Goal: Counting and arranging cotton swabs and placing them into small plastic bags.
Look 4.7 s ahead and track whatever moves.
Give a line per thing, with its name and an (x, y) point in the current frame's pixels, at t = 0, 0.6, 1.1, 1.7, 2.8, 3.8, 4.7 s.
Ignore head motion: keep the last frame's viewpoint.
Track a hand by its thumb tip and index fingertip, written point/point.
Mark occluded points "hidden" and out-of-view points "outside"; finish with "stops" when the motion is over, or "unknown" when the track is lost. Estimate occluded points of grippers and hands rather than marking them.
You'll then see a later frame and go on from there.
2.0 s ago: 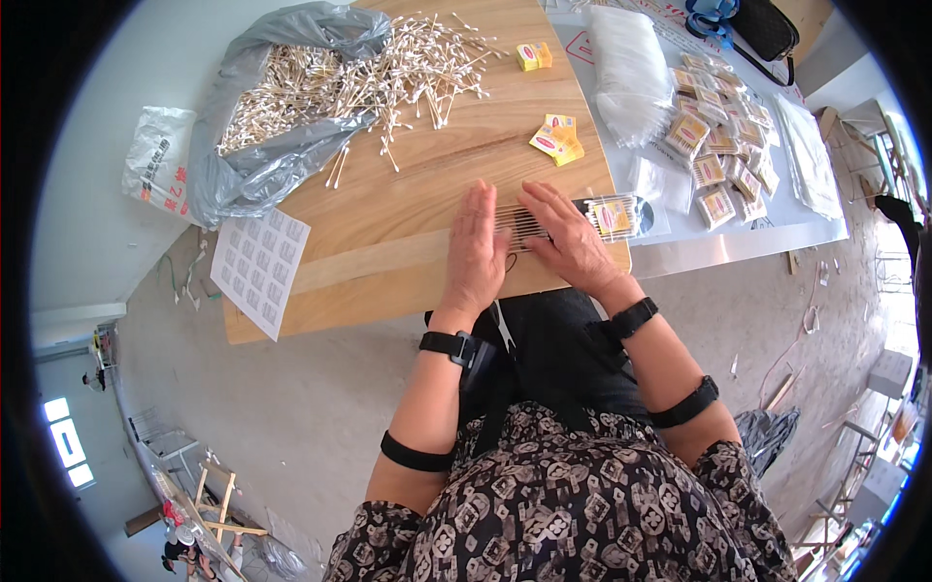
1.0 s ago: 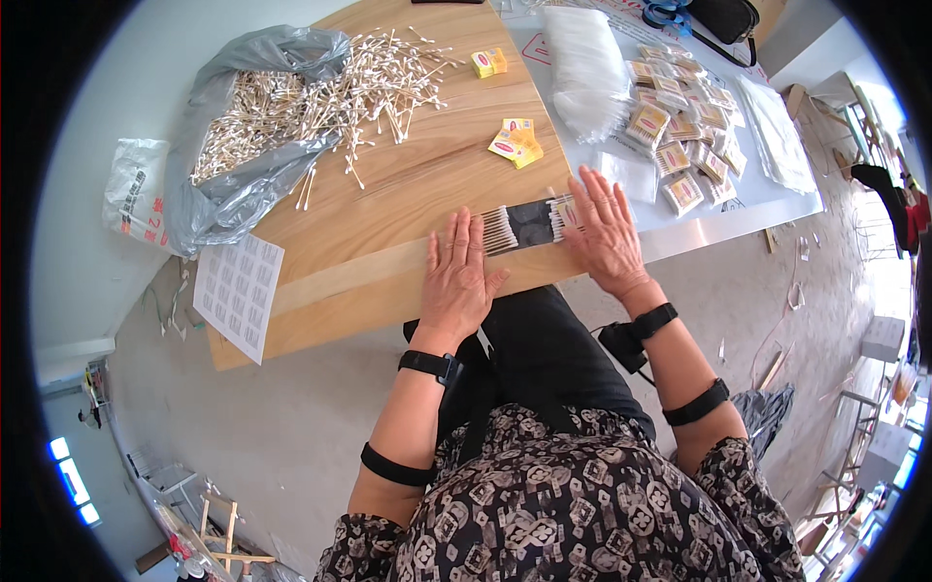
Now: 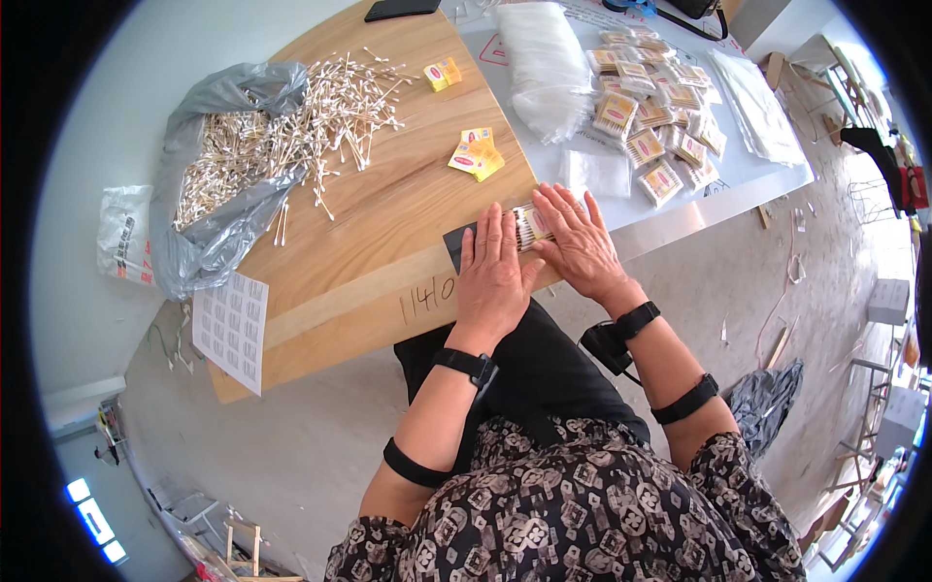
bunch of wooden cotton swabs: (514, 228) (504, 233) (505, 233) (538, 223) hidden hidden hidden
bunch of wooden cotton swabs: hidden hidden hidden hidden (363, 159) (394, 228) (418, 256)
left hand: (532, 260)/(505, 211) (481, 216)/(462, 194) (483, 213)/(462, 194) (511, 203)/(496, 183) (383, 162)/(360, 165) (381, 251)/(377, 242) (407, 280)/(401, 276)
right hand: (536, 239)/(544, 189) (563, 187)/(546, 193) (562, 189)/(546, 194) (563, 191)/(546, 196) (447, 271)/(446, 264) (447, 263)/(447, 259) (454, 252)/(447, 244)

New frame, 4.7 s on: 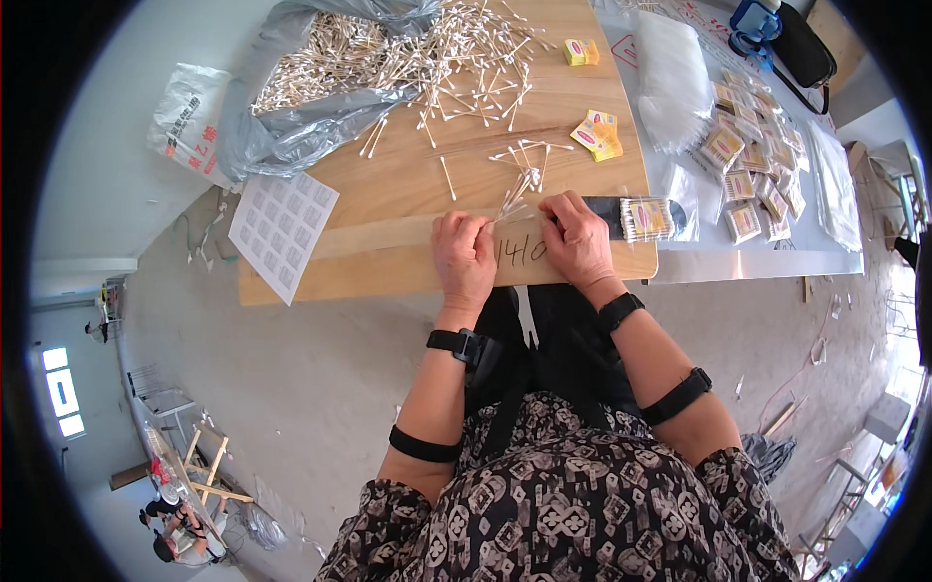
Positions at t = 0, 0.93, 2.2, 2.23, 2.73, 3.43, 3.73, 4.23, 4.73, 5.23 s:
bunch of wooden cotton swabs: (513, 212) (516, 234) (516, 234) (516, 234) (518, 235) (526, 234) (529, 234) (522, 228) (512, 229) (514, 227)
left hand: (492, 232)/(490, 226) (499, 202)/(495, 190) (487, 213)/(489, 204) (491, 209)/(492, 199) (499, 155)/(500, 143) (539, 154)/(538, 154) (520, 167)/(521, 168) (497, 213)/(502, 214) (484, 211)/(483, 203) (490, 214)/(492, 209)
right hand: (549, 220)/(546, 210) (537, 231)/(540, 229) (544, 233)/(548, 227) (544, 233)/(548, 227) (543, 234)/(548, 228) (546, 237)/(548, 228) (541, 237)/(543, 229) (546, 234)/(546, 225) (537, 230)/(539, 218) (537, 233)/(541, 221)

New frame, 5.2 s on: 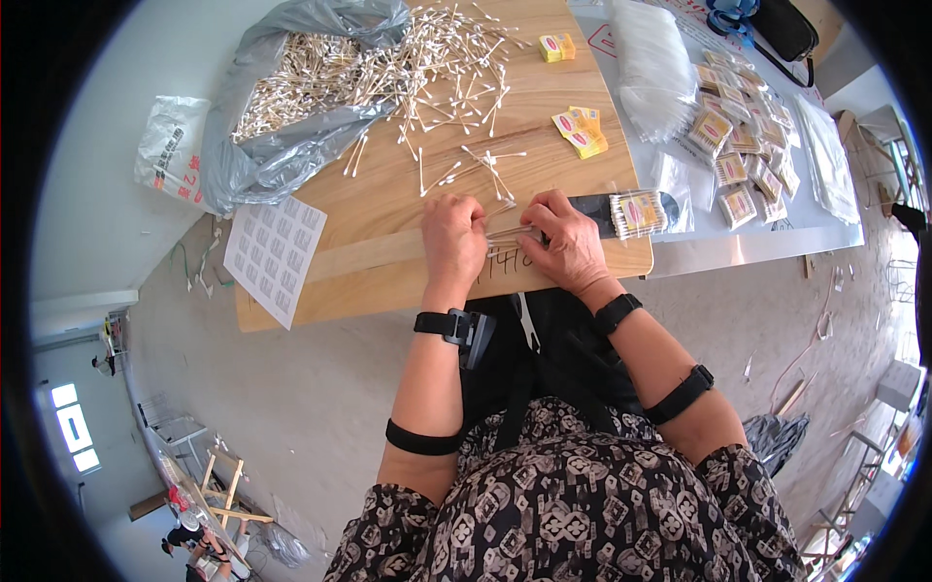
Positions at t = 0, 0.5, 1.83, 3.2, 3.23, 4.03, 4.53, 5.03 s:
left hand: (479, 221)/(479, 217) (501, 191)/(484, 195) (476, 225)/(476, 223) (492, 213)/(492, 205) (490, 206)/(490, 196) (494, 216)/(491, 213) (460, 198)/(458, 194) (528, 257)/(503, 214)
right hand: (526, 237)/(529, 225) (525, 239)/(525, 220) (518, 235)/(522, 195) (524, 231)/(529, 200) (524, 231)/(529, 201) (525, 231)/(532, 196) (525, 233)/(526, 203) (531, 227)/(525, 206)

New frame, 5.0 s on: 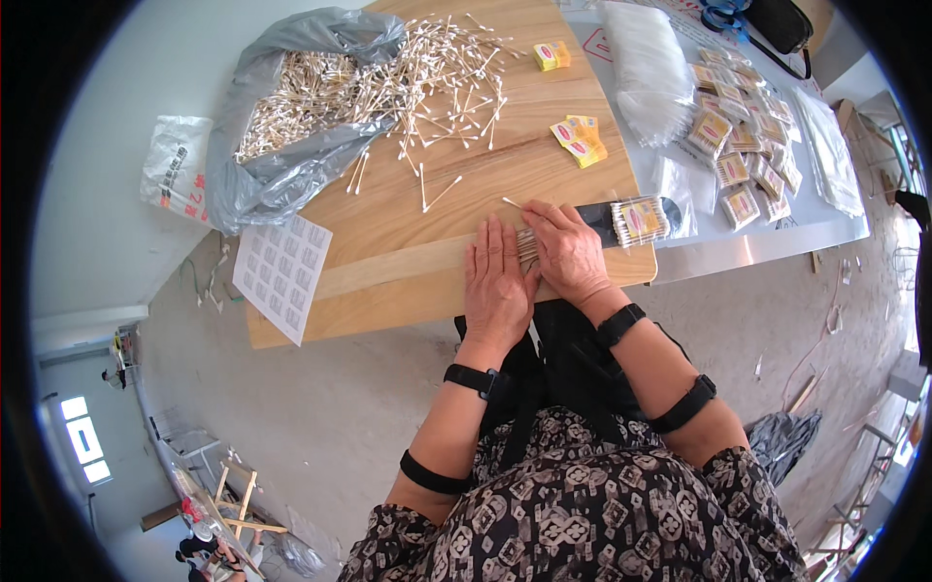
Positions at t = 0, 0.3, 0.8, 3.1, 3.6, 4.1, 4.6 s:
bunch of wooden cotton swabs: (523, 247) (530, 239) (538, 232) (539, 246) (542, 234) (533, 235) (541, 233)
left hand: (534, 267)/(507, 226) (543, 265)/(512, 217) (548, 269)/(522, 215) (557, 278)/(519, 228) (558, 254)/(523, 207) (506, 220)/(484, 187) (557, 262)/(524, 208)
right hand: (535, 237)/(529, 217) (540, 210)/(527, 190) (564, 212)/(559, 199) (545, 225)/(545, 218) (552, 222)/(545, 214) (560, 206)/(554, 184) (574, 203)/(562, 186)

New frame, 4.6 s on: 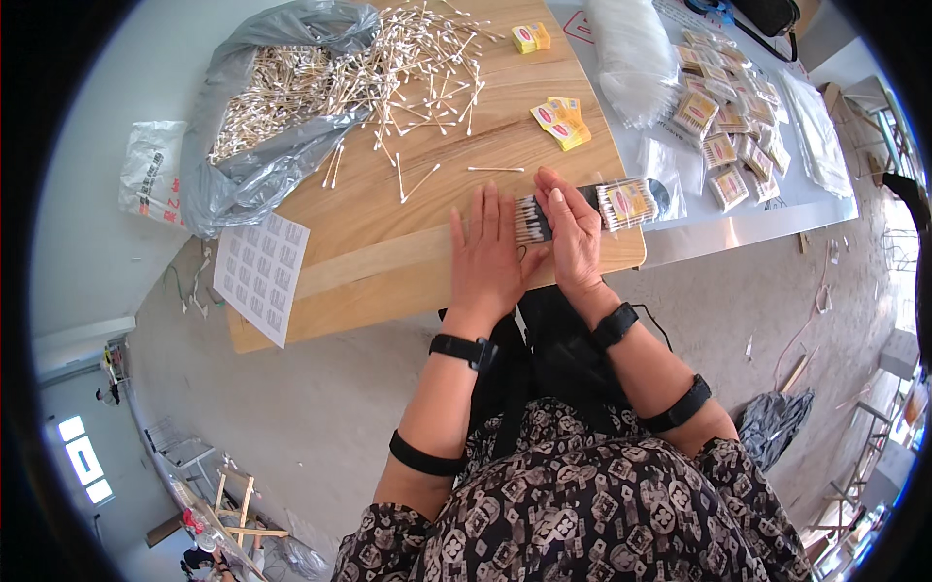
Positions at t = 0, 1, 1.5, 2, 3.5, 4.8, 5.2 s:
bunch of wooden cotton swabs: (523, 220) (525, 216) (526, 216) (528, 219) hidden (585, 207) (607, 204)
right hand: (556, 188)/(543, 171) (551, 224)/(554, 223) (555, 224)/(550, 208) (552, 232)/(531, 195) (619, 223)/(630, 174) (643, 176)/(621, 177) (637, 177)/(618, 179)

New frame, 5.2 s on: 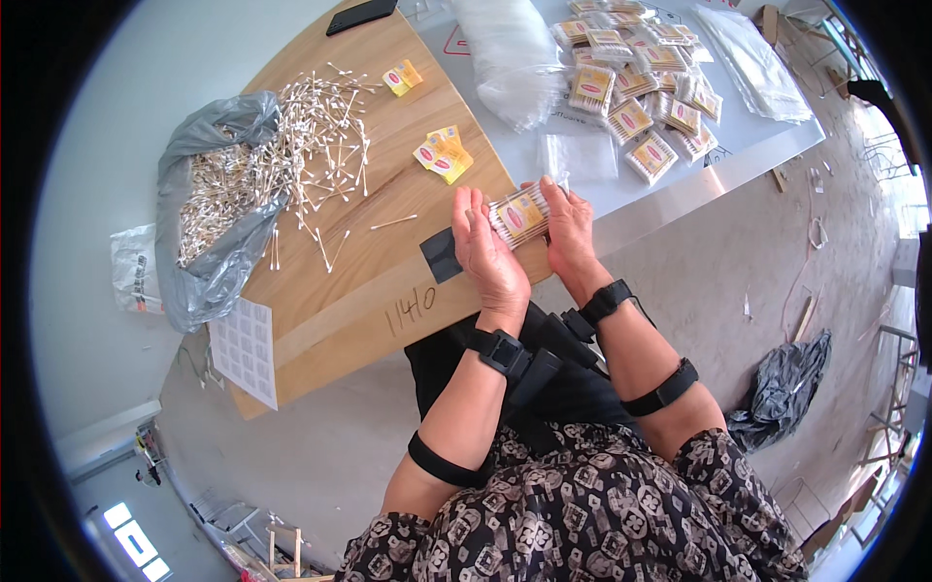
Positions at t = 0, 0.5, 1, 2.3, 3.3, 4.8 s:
left hand: (469, 207)/(464, 184) (418, 240)/(389, 220) (351, 293)/(330, 282) (397, 286)/(377, 257) (390, 284)/(351, 253) (397, 288)/(378, 264)
right hand: (544, 178)/(527, 186) (581, 177)/(569, 186) (438, 226)/(440, 213) (377, 163)/(395, 159) (401, 222)/(405, 221) (387, 203)/(390, 203)

